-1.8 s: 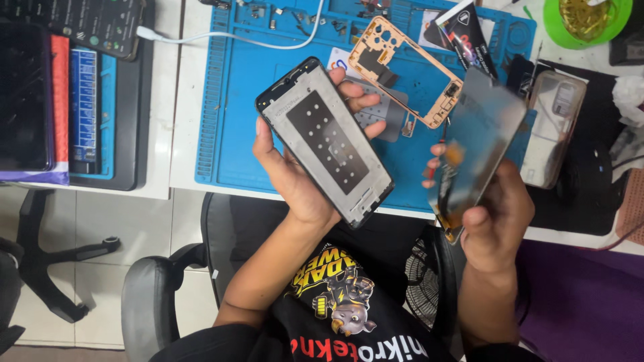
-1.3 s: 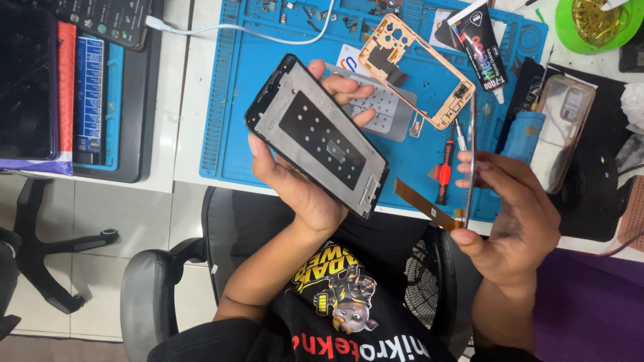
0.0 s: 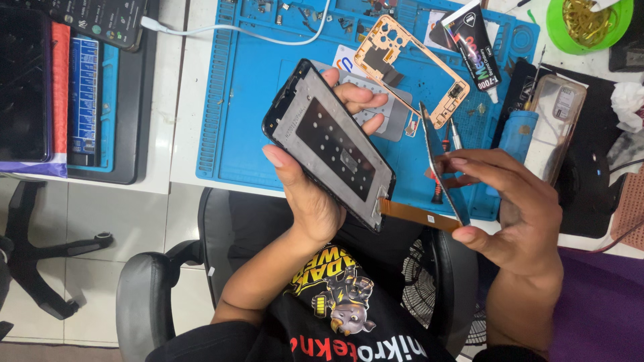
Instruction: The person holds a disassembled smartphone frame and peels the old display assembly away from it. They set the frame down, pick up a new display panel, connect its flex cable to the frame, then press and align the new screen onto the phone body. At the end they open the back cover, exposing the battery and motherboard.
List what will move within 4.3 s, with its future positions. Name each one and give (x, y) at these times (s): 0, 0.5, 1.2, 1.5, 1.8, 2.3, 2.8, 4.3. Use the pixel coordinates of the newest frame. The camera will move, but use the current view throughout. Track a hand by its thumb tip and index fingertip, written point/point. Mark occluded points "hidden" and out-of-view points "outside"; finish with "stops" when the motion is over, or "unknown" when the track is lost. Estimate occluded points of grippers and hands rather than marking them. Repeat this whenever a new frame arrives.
black smartphone chassis with metal plate: (329, 145) (332, 145) (339, 147) (338, 150) (337, 165) (347, 181) (338, 171) (323, 143)
black display panel with orange flex cable: (444, 169) (442, 176) (435, 168) (413, 165) (398, 160) (374, 151) (358, 139) (347, 118)
left hand: (260, 155)/(330, 76) (262, 155)/(336, 77) (281, 159)/(343, 85) (309, 184)/(346, 94) (338, 188)/(351, 97) (314, 157)/(365, 104) (287, 141)/(333, 89) (262, 102)/(325, 79)
right hand: (450, 231)/(460, 161) (443, 240)/(469, 160) (430, 228)/(468, 147) (410, 225)/(443, 141) (401, 216)/(433, 136) (380, 208)/(401, 108) (365, 194)/(373, 95) (347, 163)/(355, 79)

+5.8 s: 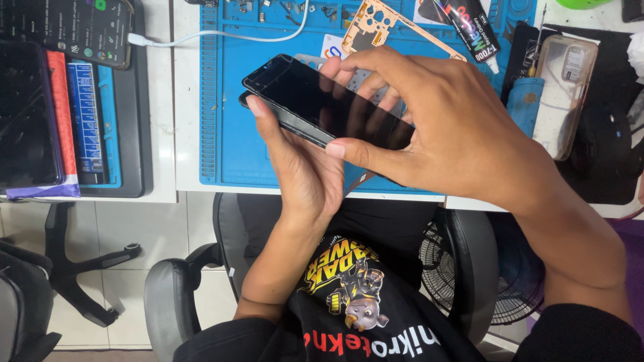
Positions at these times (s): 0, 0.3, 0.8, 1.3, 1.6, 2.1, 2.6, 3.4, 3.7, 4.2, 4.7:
black smartphone chassis with metal plate: (315, 135) (314, 137) (322, 149) (338, 184) (349, 200) (392, 212) (395, 231) (402, 198) (392, 193) (397, 198) (394, 210)
black display panel with orange flex cable: (332, 106) (331, 106) (340, 120) (359, 149) (370, 160) (418, 205) (412, 212) (415, 198) (410, 193) (420, 195) (427, 203)
left hand: (247, 104)/(305, 61) (247, 103)/(307, 68) (263, 118)/(317, 68) (280, 159)/(340, 92) (283, 156)/(364, 100) (390, 131)/(444, 135) (416, 136)/(442, 166) (300, 215)/(369, 74) (411, 255)/(362, 141) (406, 252)/(371, 156) (406, 275)/(369, 147)
right hand: (337, 153)/(344, 66) (340, 158)/(343, 65) (349, 177)/(351, 68) (367, 208)/(396, 90) (413, 244)/(453, 109) (452, 203)/(393, 193) (436, 233)/(394, 203) (445, 202)/(425, 132) (437, 216)/(429, 130) (441, 229)/(426, 137) (454, 252)/(421, 154)

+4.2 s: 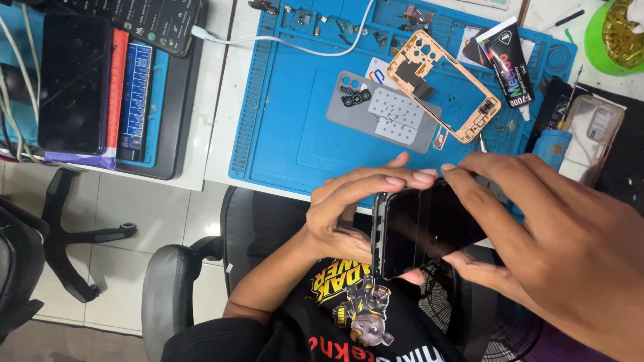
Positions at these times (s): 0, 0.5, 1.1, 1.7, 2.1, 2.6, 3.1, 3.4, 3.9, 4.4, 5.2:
black smartphone chassis with metal plate: (418, 223) (414, 234) (496, 186) (506, 170) (479, 190) (398, 231) (397, 233) (437, 220) (493, 198) (425, 220) (406, 238)
black display panel with orange flex cable: (441, 223) (448, 233) (512, 183) (551, 149) (499, 182) (428, 235) (434, 237) (449, 219) (506, 193) (455, 227) (441, 244)
left hand: (417, 277)/(402, 178) (414, 300)/(403, 170) (510, 251)/(447, 127) (537, 215)/(437, 106) (494, 245)/(433, 121) (432, 312)/(399, 154) (442, 311)/(405, 155) (470, 297)/(421, 147) (505, 265)/(443, 135) (451, 292)/(421, 150) (415, 303)/(418, 166)
right hand: (454, 260)/(455, 169) (465, 284)/(450, 185) (536, 250)/(504, 144) (538, 231)/(518, 140) (511, 255)/(492, 153) (460, 305)/(448, 187) (460, 303)/(445, 186) (489, 293)/(470, 174) (525, 276)/(513, 162) (469, 288)/(463, 191) (445, 300)/(445, 214)

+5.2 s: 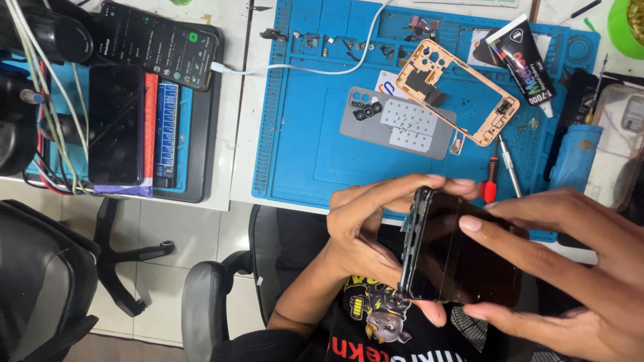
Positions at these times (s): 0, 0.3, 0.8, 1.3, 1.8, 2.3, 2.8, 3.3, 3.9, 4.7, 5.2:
black smartphone chassis with metal plate: (428, 246) (422, 258) (414, 271) (412, 259) (408, 249) (405, 246) (406, 248) (434, 247) (521, 231) (534, 220) (460, 235)
black display panel with orange flex cable: (465, 251) (466, 260) (474, 275) (472, 268) (466, 258) (462, 255) (465, 256) (473, 246) (539, 227) (551, 213) (485, 239)
left hand: (441, 313)/(433, 174) (435, 320)/(434, 187) (415, 322)/(435, 201) (412, 311)/(436, 194) (400, 302)/(424, 190) (399, 301)/(426, 189) (403, 293)/(423, 193) (444, 306)/(439, 183) (534, 299)/(490, 163) (544, 291)/(486, 158) (470, 296)/(456, 169)
right hand: (475, 309)/(466, 220) (471, 314)/(466, 234) (459, 313)/(460, 256) (460, 298)/(444, 257) (458, 294)/(432, 245) (459, 288)/(429, 243) (460, 290)/(429, 245) (482, 287)/(465, 230) (558, 280)/(548, 197) (563, 279)/(554, 187) (501, 288)/(486, 217)

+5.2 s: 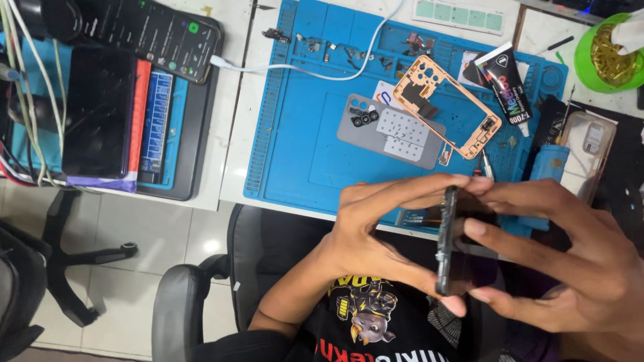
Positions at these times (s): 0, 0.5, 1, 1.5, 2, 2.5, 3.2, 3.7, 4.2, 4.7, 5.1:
black smartphone chassis with metal plate: (448, 241) (423, 250) (413, 259) (419, 260) (432, 261) (469, 262) (478, 271) (463, 274) (428, 277) (408, 274) (396, 272)
black display panel with orange flex cable: (471, 246) (453, 253) (446, 260) (450, 261) (457, 262) (480, 262) (489, 270) (474, 274) (453, 276) (443, 272) (438, 269)
left hand: (457, 300)/(451, 179) (433, 305)/(438, 187) (417, 311)/(435, 194) (425, 311)/(438, 194) (445, 308)/(447, 195) (469, 316)/(467, 199) (476, 323)/(471, 204) (463, 325)/(462, 205) (433, 319)/(436, 209) (420, 327)/(421, 210) (414, 328)/(414, 208)
right hand: (481, 293)/(471, 225) (461, 299)/(448, 237) (449, 301)/(432, 249) (452, 300)/(436, 245) (466, 297)/(457, 246) (486, 296)/(486, 246) (498, 301)/(500, 248) (486, 304)/(483, 248) (463, 304)/(453, 252) (447, 304)/(427, 266) (440, 303)/(411, 265)

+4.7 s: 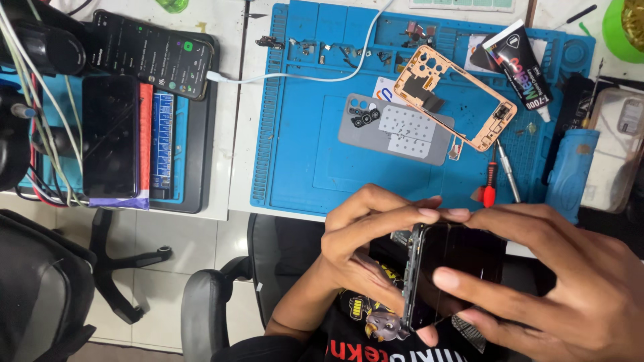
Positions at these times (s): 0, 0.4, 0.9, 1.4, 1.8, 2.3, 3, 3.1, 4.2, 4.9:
black smartphone chassis with metal plate: (419, 277) (406, 274) (399, 271) (394, 266) (382, 257) (370, 252) (364, 241) (369, 240) (411, 209) hidden
black display panel with orange flex cable: (456, 274) (450, 271) (446, 270) (443, 265) (435, 257) (427, 253) (419, 245) (420, 243) (439, 230) (418, 199)
left hand: (434, 330)/(428, 210) (428, 331)/(420, 208) (422, 327)/(417, 208) (418, 325)/(417, 205) (405, 309)/(404, 193) (391, 306)/(390, 188) (394, 274)/(390, 178) (389, 293)/(393, 177) (379, 231)/(370, 208) (345, 175)/(346, 168)
right hand: (463, 306)/(437, 268) (454, 305)/(420, 268) (451, 308)/(412, 267) (445, 310)/(407, 264) (440, 315)/(399, 258) (430, 314)/(384, 256) (423, 303)/(379, 242) (420, 303)/(378, 240) (406, 240)/(411, 205) (437, 232)/(463, 171)

